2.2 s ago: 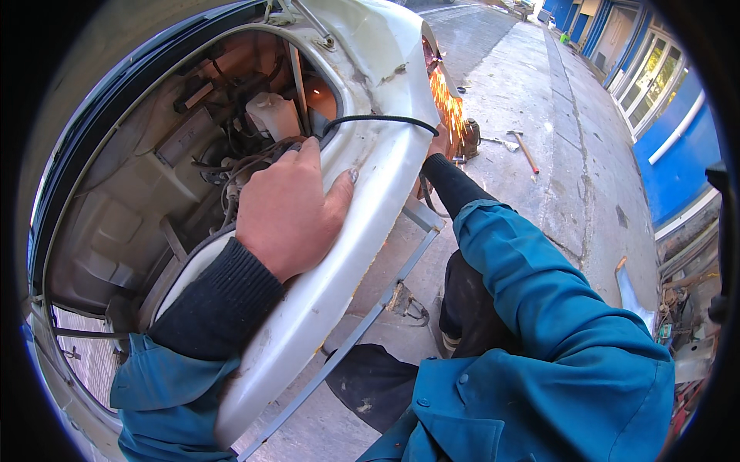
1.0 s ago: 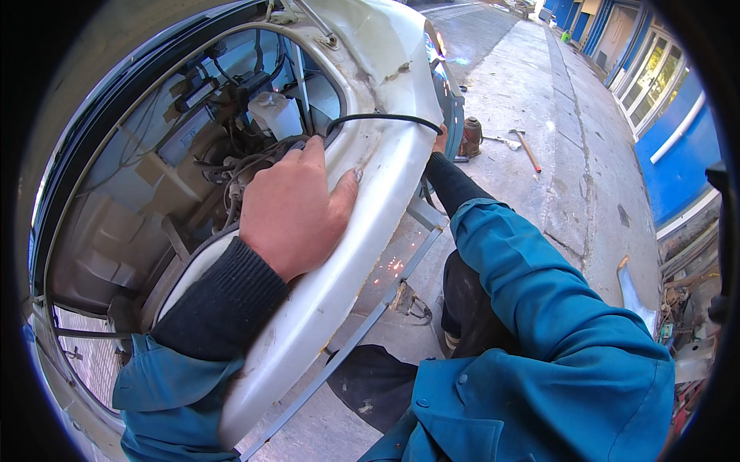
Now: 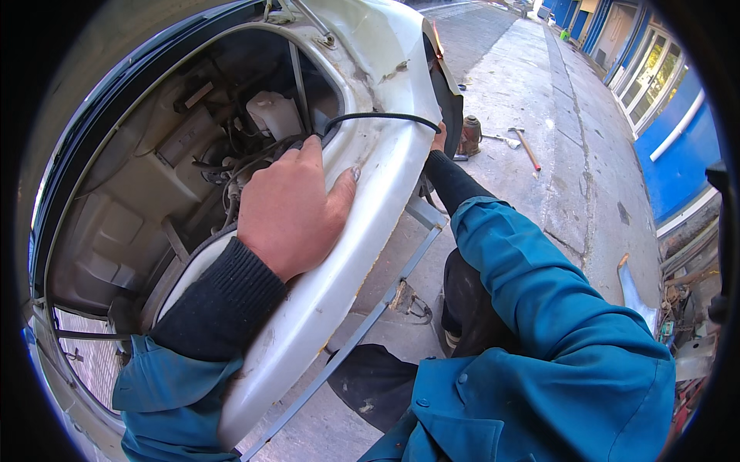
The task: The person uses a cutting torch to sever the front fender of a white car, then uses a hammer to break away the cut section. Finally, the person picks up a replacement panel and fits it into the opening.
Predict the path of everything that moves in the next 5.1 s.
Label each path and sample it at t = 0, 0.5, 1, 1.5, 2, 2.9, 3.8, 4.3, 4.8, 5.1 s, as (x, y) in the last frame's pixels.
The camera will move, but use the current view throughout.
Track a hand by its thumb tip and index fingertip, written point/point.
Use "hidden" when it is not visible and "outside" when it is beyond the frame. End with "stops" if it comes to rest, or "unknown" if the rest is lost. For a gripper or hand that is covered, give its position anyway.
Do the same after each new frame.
cutting torch with red handle and hose: hidden hidden hidden hidden (436, 140) (533, 167) (443, 124) (429, 119) stops
left hand: (345, 173)/(309, 144) (346, 173)/(309, 144) (344, 173)/(309, 143) (342, 174)/(307, 144) (343, 173)/(307, 142) (321, 171)/(296, 144) (327, 180)/(296, 147) (324, 185)/(297, 150) (323, 188)/(295, 151) (324, 182)/(296, 149)
right hand: (408, 116)/(419, 113) (410, 116)/(417, 114) (418, 114)/(417, 115) (427, 111)/(422, 114) (417, 117)/(416, 118) (539, 157)/(524, 168) (444, 119)/(438, 139) (427, 111)/(422, 132) (428, 111)/(425, 129) (429, 117)/(427, 140)

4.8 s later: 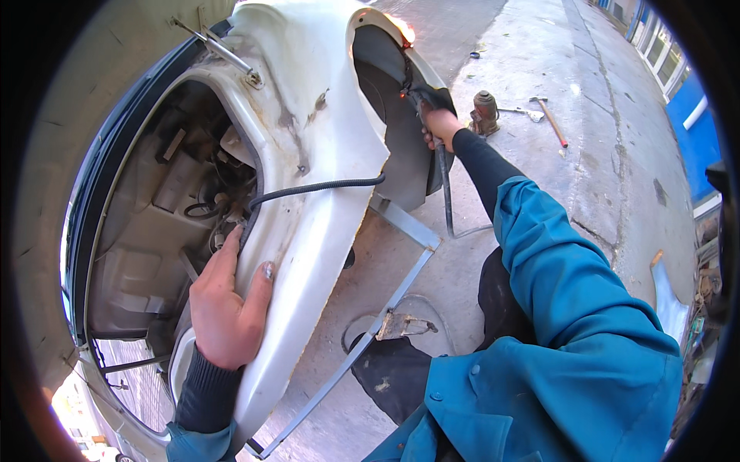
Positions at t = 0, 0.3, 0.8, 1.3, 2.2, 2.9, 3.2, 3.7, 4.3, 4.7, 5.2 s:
right hand: (421, 102)/(420, 123) (419, 112)/(422, 139) (423, 106)/(422, 133) (417, 105)/(414, 131) (424, 109)/(420, 133) (418, 112)/(414, 134) (413, 122)/(410, 142) (415, 118)/(412, 137) (416, 114)/(411, 136) (416, 108)/(413, 132) (414, 119)/(411, 133)

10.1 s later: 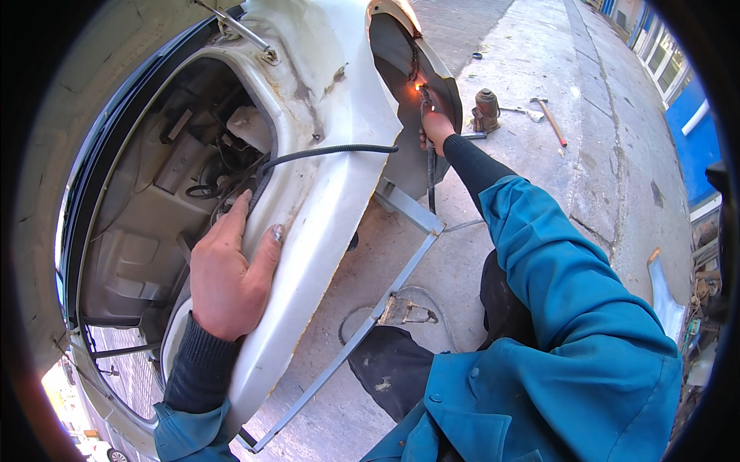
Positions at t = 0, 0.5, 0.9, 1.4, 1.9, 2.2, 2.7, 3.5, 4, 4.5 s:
cutting torch with red handle and hose: (427, 106) (426, 108) (429, 107) (499, 135) (570, 243) (563, 274) hidden hidden hidden hidden
claw hammer with red-tipped wooden handle: (553, 121) (553, 121) (553, 121) (553, 121) (553, 121) (553, 121) (553, 121) (553, 148) (545, 180) (511, 161)
right hand: (424, 115)/(419, 123) (422, 101)/(418, 125) (427, 100)/(422, 124) (489, 135)/(490, 154) (585, 219)/(574, 226) (574, 249)/(579, 253) (554, 163)/(557, 157) (553, 176)/(557, 180) (549, 206)/(552, 200) (504, 181)/(503, 168)

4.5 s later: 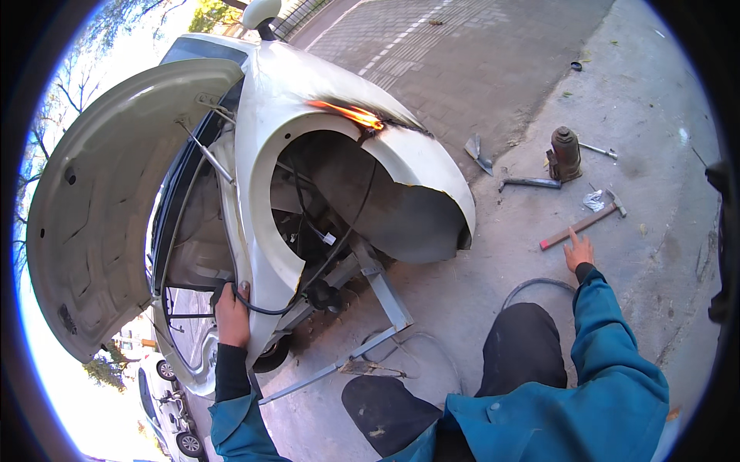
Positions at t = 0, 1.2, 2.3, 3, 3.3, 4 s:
claw hammer with red-tipped wooden handle: (583, 224) (568, 211) (484, 146) (480, 152) (476, 149) (471, 155)
right hand: (567, 248)/(572, 230) (558, 260)/(559, 255) (520, 193)/(528, 207) (510, 203)/(514, 213) (503, 207)/(506, 217) (495, 219)/(499, 224)

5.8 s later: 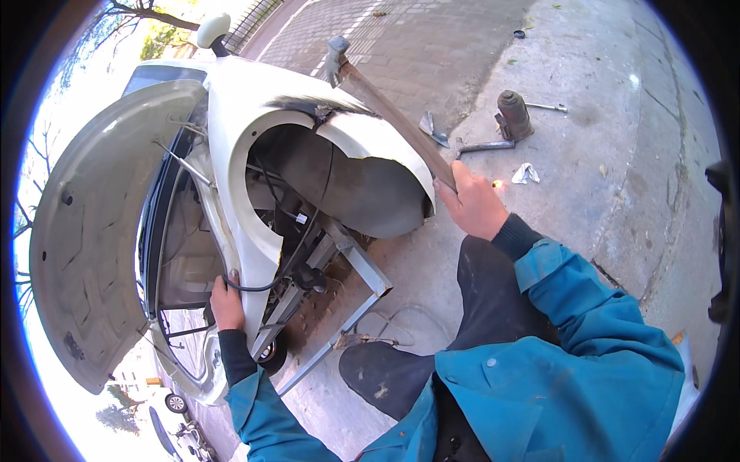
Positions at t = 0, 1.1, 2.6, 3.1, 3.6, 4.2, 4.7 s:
claw hammer with red-tipped wooden handle: (402, 127) (397, 134) (411, 145) (395, 166) (408, 227) (427, 248) (417, 242)
right hand: (435, 185)/(451, 178) (433, 180)/(448, 174) (425, 207)/(432, 208) (440, 219)/(441, 203) (439, 239)/(451, 252) (459, 279)/(469, 280) (453, 258)/(463, 255)

